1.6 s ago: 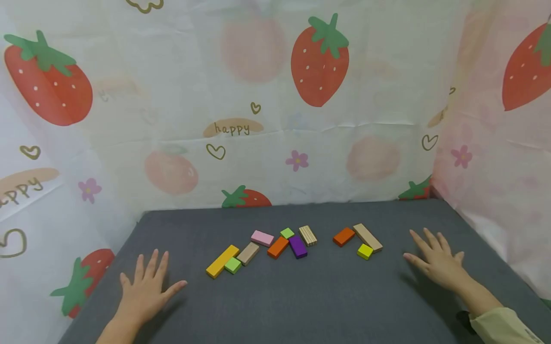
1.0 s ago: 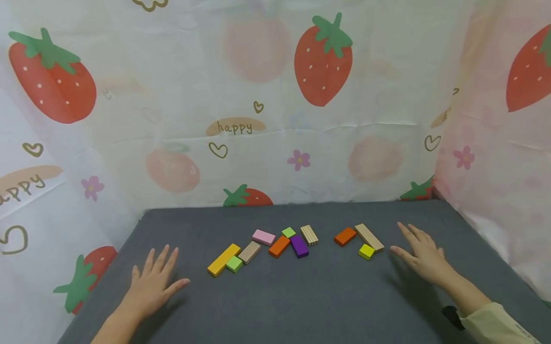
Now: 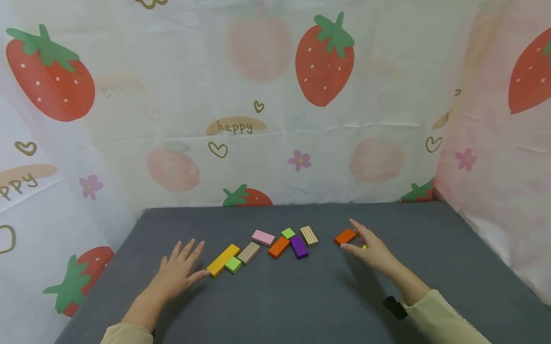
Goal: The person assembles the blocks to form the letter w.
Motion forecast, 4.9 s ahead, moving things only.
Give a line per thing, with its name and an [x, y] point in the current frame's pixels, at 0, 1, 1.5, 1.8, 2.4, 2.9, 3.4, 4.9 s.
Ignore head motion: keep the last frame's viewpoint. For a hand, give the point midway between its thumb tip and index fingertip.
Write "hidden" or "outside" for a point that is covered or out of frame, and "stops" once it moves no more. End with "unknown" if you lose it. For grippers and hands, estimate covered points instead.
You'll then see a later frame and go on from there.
long yellow block: [223, 260] [223, 260] [223, 260] [223, 260] [223, 260] [224, 259] [223, 260] [237, 279]
left hand: [209, 252] [217, 254] [218, 255] [220, 255] [221, 258] [220, 259] [220, 261] [233, 274]
right hand: [337, 229] [276, 238] [249, 244] [247, 243] [245, 245] [245, 245] [249, 242] [247, 241]

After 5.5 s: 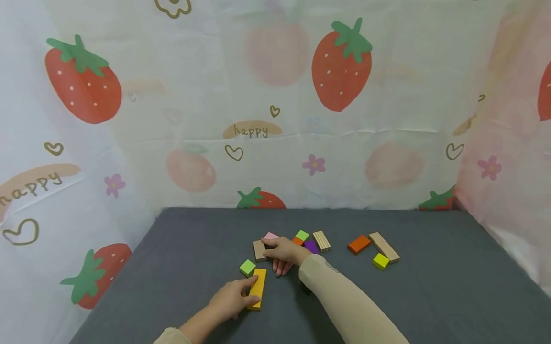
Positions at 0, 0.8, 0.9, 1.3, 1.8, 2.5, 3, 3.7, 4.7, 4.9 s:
long yellow block: [257, 289] [267, 277] stops
light green square block: [247, 269] [247, 269] [247, 269] [247, 269] [247, 269] [247, 269] [247, 269] [257, 256] [290, 292] [289, 293]
left hand: [259, 280] [268, 269] [268, 269] [267, 271] [267, 274] [269, 284] [270, 289] [263, 279] [263, 255] [263, 255]
right hand: [260, 241] [259, 243] [259, 243] [259, 243] [259, 242] [253, 252] [247, 259] [256, 250] [287, 282] [287, 283]

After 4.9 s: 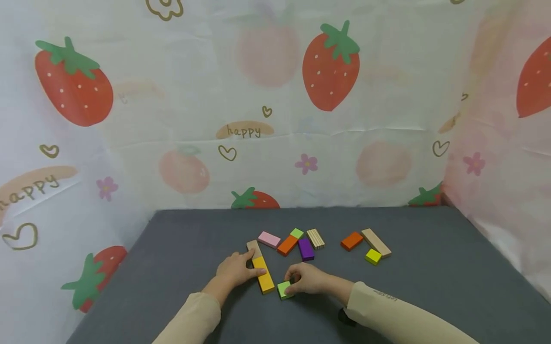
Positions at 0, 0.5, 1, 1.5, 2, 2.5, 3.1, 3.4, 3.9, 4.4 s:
orange block: [288, 245] [288, 245] [288, 245] [288, 245] [287, 244] [287, 243] [286, 245] [290, 249] [293, 263] [296, 268]
purple block: [307, 248] [307, 248] [307, 248] [307, 248] [303, 232] stops
right hand: [281, 280] [279, 283] [278, 280] [284, 251] [286, 240] [286, 237] [284, 239] [288, 240] [291, 252] [293, 258]

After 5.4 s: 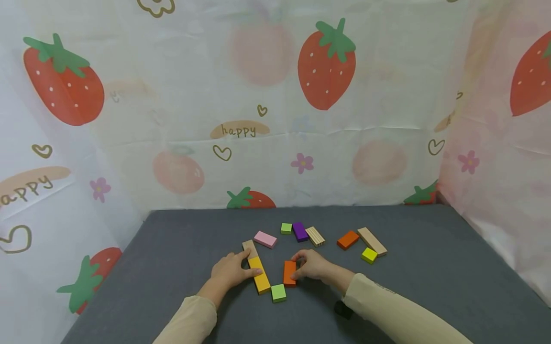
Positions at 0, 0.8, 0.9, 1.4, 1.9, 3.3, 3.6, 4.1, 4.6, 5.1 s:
pink block: [265, 239] [265, 239] [265, 239] [265, 239] [266, 239] [289, 236] [294, 240] [292, 247] stops
right hand: [286, 263] [283, 247] [280, 242] [269, 235] [267, 236] [292, 230] [294, 228] [288, 235] [288, 240] [289, 242]

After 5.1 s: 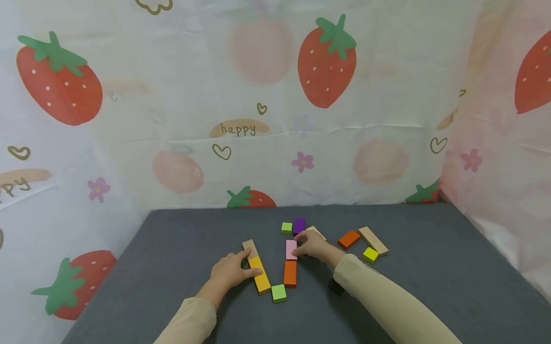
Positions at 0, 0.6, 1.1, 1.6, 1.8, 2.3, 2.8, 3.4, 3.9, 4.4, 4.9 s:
light green square block: [287, 227] [287, 227] [287, 227] [287, 227] [287, 227] [287, 228] [289, 229] [300, 233] [302, 236] stops
right hand: [289, 242] [289, 243] [288, 244] [288, 233] [286, 228] [286, 223] [286, 225] [297, 228] [299, 230] stops

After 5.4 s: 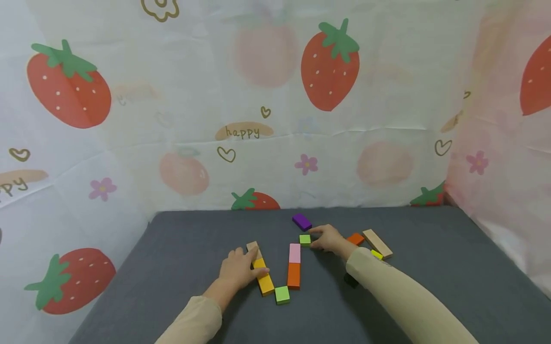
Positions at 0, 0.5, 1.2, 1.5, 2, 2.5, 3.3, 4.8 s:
striped wooden block: [329, 232] [329, 233] [328, 239] [326, 240] [326, 242] [323, 252] [319, 254] [319, 254]
left hand: [262, 254] [287, 255] [292, 258] stops
right hand: [305, 233] [318, 226] [322, 232] [318, 234] [318, 236] [316, 247] [312, 249] [304, 222]

